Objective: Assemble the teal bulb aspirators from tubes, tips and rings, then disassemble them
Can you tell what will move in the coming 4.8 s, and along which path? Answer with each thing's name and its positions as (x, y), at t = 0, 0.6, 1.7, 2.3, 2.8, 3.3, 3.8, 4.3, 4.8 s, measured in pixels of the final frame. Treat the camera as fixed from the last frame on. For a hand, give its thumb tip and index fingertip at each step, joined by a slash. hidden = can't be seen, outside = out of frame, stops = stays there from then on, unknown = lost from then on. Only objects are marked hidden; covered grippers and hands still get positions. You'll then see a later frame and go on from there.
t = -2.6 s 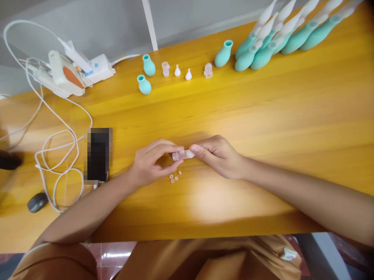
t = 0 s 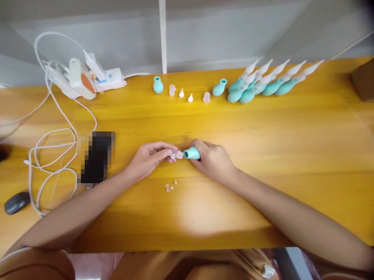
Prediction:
clear tube with white tip: (176, 155) (180, 155) (183, 160) (184, 161) stops
teal bulb: (193, 153) (195, 156) (201, 160) (199, 162) stops
left hand: (173, 152)/(176, 150) (175, 154)/(175, 152) (175, 164)/(175, 163) (176, 166)/(178, 164) (178, 168)/(180, 168) (178, 168)/(184, 168) (175, 167)/(186, 167) (178, 168)/(179, 168) (177, 168)/(178, 165)
right hand: (190, 154)/(190, 149) (190, 155)/(197, 153) (192, 157)/(194, 156) (191, 160)/(194, 160) (190, 161)/(194, 160) (190, 160)/(195, 160) (192, 160)/(196, 161) (190, 162)/(193, 162) (187, 163)/(190, 162)

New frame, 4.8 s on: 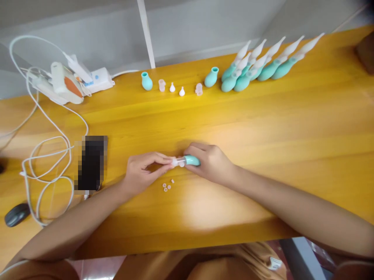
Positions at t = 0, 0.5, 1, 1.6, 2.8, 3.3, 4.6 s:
clear tube with white tip: (178, 162) (275, 74) (273, 68) (271, 64) (268, 71) stops
teal bulb: (192, 161) (235, 103) (247, 89) (256, 78) (255, 82) stops
white cone tip: (182, 93) (182, 93) (182, 93) (182, 93) (182, 93) (180, 94) (169, 157)
left hand: (171, 167)/(172, 164) (147, 144)/(163, 153) (150, 150)/(167, 159) (155, 153)/(170, 164) (159, 156)/(170, 166) (160, 156)/(170, 167) (169, 162)/(167, 157)
right hand: (183, 161)/(186, 159) (246, 85)/(222, 105) unknown

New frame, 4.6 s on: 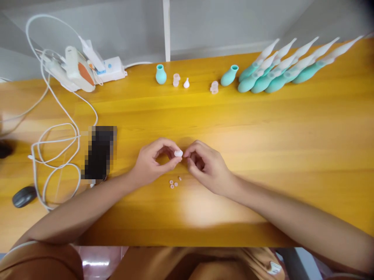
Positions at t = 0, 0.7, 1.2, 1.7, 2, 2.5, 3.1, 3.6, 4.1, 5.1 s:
white cone tip: (178, 154) (176, 151) (177, 152) (177, 151) (178, 152) (182, 157) (184, 160) (185, 158) (183, 155) (178, 151)
small translucent ring: (179, 178) (179, 178) (179, 178) (179, 178) (183, 178) (189, 164) (188, 157) hidden hidden hidden
left hand: (180, 159)/(178, 154) (178, 157)/(175, 152) (178, 155)/(178, 151) (179, 155)/(178, 151) (179, 155)/(179, 151) (179, 163)/(181, 156) (183, 164)/(184, 159) (183, 163)/(182, 156) (182, 161)/(180, 153) (178, 156)/(182, 150)
right hand: (189, 160)/(185, 160) (185, 182)/(181, 178) (189, 180)/(183, 179) (189, 178)/(182, 175) (187, 179)/(184, 180) (190, 169)/(189, 164) (190, 162)/(187, 159) (189, 163)/(185, 156) (191, 163)/(183, 151) (206, 131)/(195, 132)

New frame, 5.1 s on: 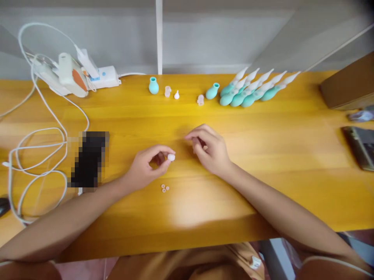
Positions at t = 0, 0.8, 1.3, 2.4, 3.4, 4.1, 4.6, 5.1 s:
white cone tip: (171, 157) (170, 163) (171, 168) hidden hidden hidden hidden hidden
clear plastic tube: (200, 100) (194, 103) (185, 135) (184, 147) (177, 157) (178, 160) stops
left hand: (171, 161)/(174, 156) (168, 165)/(171, 164) (168, 171)/(175, 165) (170, 182)/(171, 183) (174, 163)/(177, 163) (176, 164)/(174, 163) (175, 166)/(174, 163) (173, 165)/(173, 157)
right hand: (195, 139)/(186, 140) (194, 107)/(195, 105) (188, 139)/(184, 133) (188, 150)/(182, 142) (181, 162)/(177, 157) (180, 165)/(178, 160) (180, 165)/(178, 160) (182, 160)/(181, 155)

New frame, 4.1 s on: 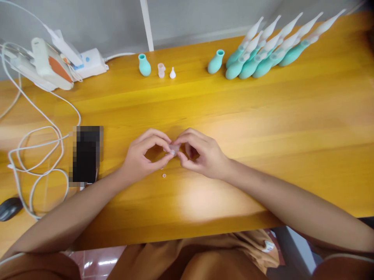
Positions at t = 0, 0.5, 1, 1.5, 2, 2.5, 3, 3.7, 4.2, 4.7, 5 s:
white cone tip: hidden hidden hidden (173, 153) (172, 148) (170, 144) (170, 144) (171, 148) (172, 150) stops
clear plastic tube: (174, 149) (174, 149) (173, 149) (190, 128) (187, 134) (182, 141) (181, 142) (182, 147) (182, 150) (180, 152) (179, 153)
left hand: (174, 154)/(170, 153) (173, 155)/(170, 153) (170, 154)/(169, 145) (171, 155)/(172, 151) (170, 152)/(171, 148) (169, 147)/(170, 143) (170, 149)/(170, 145) (172, 152)/(170, 150) (173, 155)/(170, 153) (173, 158)/(171, 157) (173, 158)/(172, 158)
right hand: (178, 154)/(174, 149) (178, 154)/(174, 149) (179, 149)/(178, 142) (188, 130)/(187, 126) (184, 138)/(183, 131) (179, 148)/(181, 138) (179, 149)/(182, 141) (179, 154)/(183, 148) (180, 157)/(185, 153) (180, 161)/(185, 160) (180, 162)/(183, 162)

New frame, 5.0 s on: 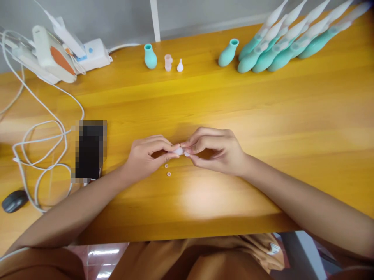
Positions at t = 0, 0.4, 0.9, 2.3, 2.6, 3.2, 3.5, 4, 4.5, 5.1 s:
white cone tip: (178, 151) (177, 148) (166, 143) (157, 137) (158, 138) (158, 139) (166, 145) (173, 154) (175, 156) (176, 157)
clear plastic tube: (186, 151) (186, 148) (179, 141) (169, 133) (172, 135) (172, 137) (179, 143) (182, 149) (184, 151) (185, 152)
teal bulb: (228, 54) (228, 54) (228, 54) (219, 63) (202, 158) (191, 134) (194, 141) (193, 144) (194, 146) (194, 148)
left hand: (179, 156)/(178, 156) (178, 154)/(176, 152) (172, 148)/(169, 143) (165, 140)/(158, 136) (165, 141)/(160, 138) (165, 143)/(160, 140) (170, 149)/(166, 144) (178, 158)/(169, 157) (179, 160)/(169, 160) (180, 162)/(169, 161)
right hand: (187, 161)/(190, 161) (186, 156)/(190, 156) (195, 134)/(194, 134) (223, 67)/(218, 52) (205, 155)/(206, 151) (179, 136)/(182, 132) (179, 139)/(187, 142) (187, 137)/(189, 139) (195, 138)/(194, 140) (196, 139)/(195, 142)

